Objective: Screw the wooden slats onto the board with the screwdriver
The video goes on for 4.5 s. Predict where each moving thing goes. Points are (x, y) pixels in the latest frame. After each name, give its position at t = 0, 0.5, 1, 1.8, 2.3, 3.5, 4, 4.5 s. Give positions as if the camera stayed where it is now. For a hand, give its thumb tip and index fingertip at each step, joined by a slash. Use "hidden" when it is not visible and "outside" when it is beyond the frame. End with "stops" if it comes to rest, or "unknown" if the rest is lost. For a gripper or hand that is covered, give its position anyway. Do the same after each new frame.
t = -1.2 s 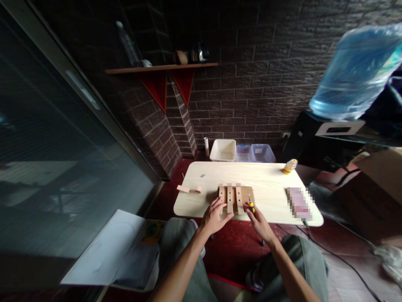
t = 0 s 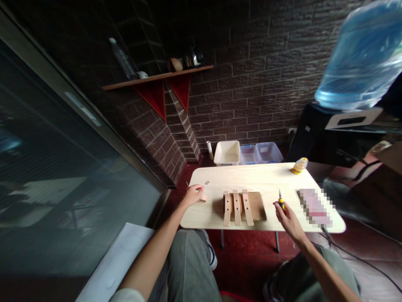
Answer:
yellow and black screwdriver: (281, 204) (279, 197) (280, 197) (280, 197) (281, 197) (283, 272) outside outside
small metal screw: hidden hidden hidden hidden hidden (257, 280) outside (250, 295)
left hand: (203, 189)/(205, 188) (209, 183)/(208, 181) (211, 181)/(210, 183) (210, 182)/(210, 184) (210, 182)/(210, 181) (254, 285)/(253, 276) outside/(240, 301) (245, 287)/(243, 283)
right hand: (276, 207)/(276, 210) (273, 200)/(273, 207) (276, 197)/(275, 204) (276, 198)/(275, 205) (275, 199)/(275, 206) (263, 275)/(264, 275) outside outside/(249, 294)

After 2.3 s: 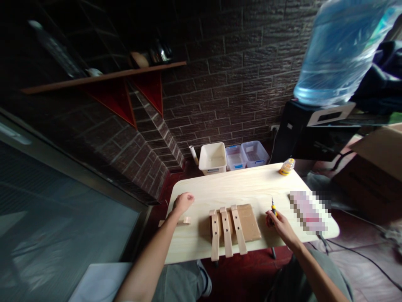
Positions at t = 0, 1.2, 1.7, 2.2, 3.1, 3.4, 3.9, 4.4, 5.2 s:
yellow and black screwdriver: (274, 210) outside outside outside hidden hidden hidden outside outside
left hand: (193, 200)/(193, 199) outside unknown
right hand: (269, 213)/(269, 221) outside outside outside outside unknown

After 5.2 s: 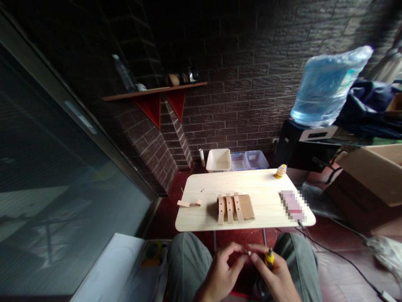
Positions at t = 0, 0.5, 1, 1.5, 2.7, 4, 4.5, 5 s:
yellow and black screwdriver: (270, 258) (268, 254) (260, 226) (241, 187) (253, 202) (245, 206) stops
small metal screw: (249, 253) (250, 249) (249, 222) hidden hidden hidden hidden hidden
left hand: (246, 256)/(248, 255) (248, 254)/(250, 253) (244, 226)/(246, 224) (236, 193)/(237, 195) (238, 222)/(239, 211) (241, 225)/(246, 220) (243, 225)/(243, 215) (237, 211)/(239, 209)
right hand: (254, 257)/(249, 249) (254, 255)/(250, 251) (249, 225)/(246, 224) (238, 188)/(239, 193) (250, 204)/(247, 204) (244, 210)/(242, 211) (242, 211)/(243, 216) (242, 210)/(241, 213)

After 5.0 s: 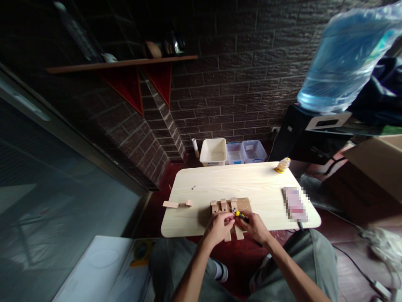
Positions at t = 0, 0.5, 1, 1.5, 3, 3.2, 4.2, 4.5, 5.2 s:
yellow and black screwdriver: (239, 215) (242, 214) (247, 212) (263, 216) (252, 224) stops
small metal screw: hidden hidden (236, 211) (237, 215) (239, 216) (238, 216) (238, 217) (227, 208) (223, 209)
left hand: (233, 221)/(235, 217) (234, 220)/(236, 218) (234, 216)/(234, 214) (234, 218)/(236, 216) (235, 219)/(239, 218) (235, 219)/(239, 218) (235, 219)/(239, 217) (226, 211)/(228, 208) (222, 213)/(224, 210)
right hand: (239, 220)/(238, 221) (241, 219)/(241, 222) (245, 216)/(242, 219) (261, 220)/(256, 221) (249, 228)/(244, 222) stops

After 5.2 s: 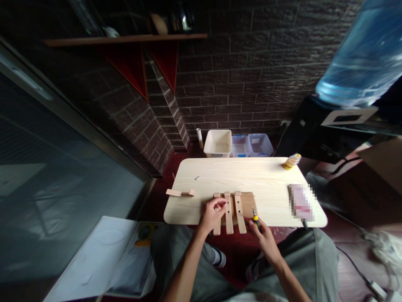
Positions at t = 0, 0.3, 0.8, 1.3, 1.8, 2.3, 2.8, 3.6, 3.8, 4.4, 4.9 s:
yellow and black screwdriver: (256, 219) (256, 220) (257, 220) (258, 220) (256, 214) (248, 206) stops
small metal screw: (227, 202) (239, 206) (242, 210) (243, 208) (241, 210) stops
left hand: (226, 206)/(228, 203) (235, 211)/(239, 208) (239, 213)/(244, 214) (240, 213)/(244, 212) (239, 213)/(242, 211) (237, 214)/(242, 211) (237, 213)/(241, 212) (238, 212)/(239, 214) (237, 212)/(239, 214) (237, 209)/(240, 208) (238, 213)/(239, 211)
right hand: (252, 224)/(247, 216) (253, 225)/(247, 217) (254, 225)/(247, 217) (256, 226)/(249, 221) (253, 219)/(250, 221) (242, 211)/(243, 214) (241, 212)/(242, 214) (245, 209)/(244, 212) (243, 209)/(244, 213) (242, 213)/(241, 212) (242, 213)/(242, 215)

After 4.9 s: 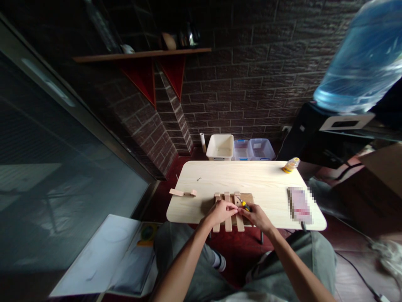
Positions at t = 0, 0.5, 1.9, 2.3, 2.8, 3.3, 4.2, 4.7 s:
yellow and black screwdriver: (245, 206) (245, 206) (245, 205) (245, 205) (244, 205) (244, 204) (257, 201) (245, 202)
right hand: (240, 211)/(240, 213) (240, 211)/(240, 213) (240, 209)/(243, 215) (240, 210)/(242, 214) (240, 209)/(240, 212) (239, 208)/(241, 212) (252, 206)/(253, 207) (242, 208)/(244, 208)

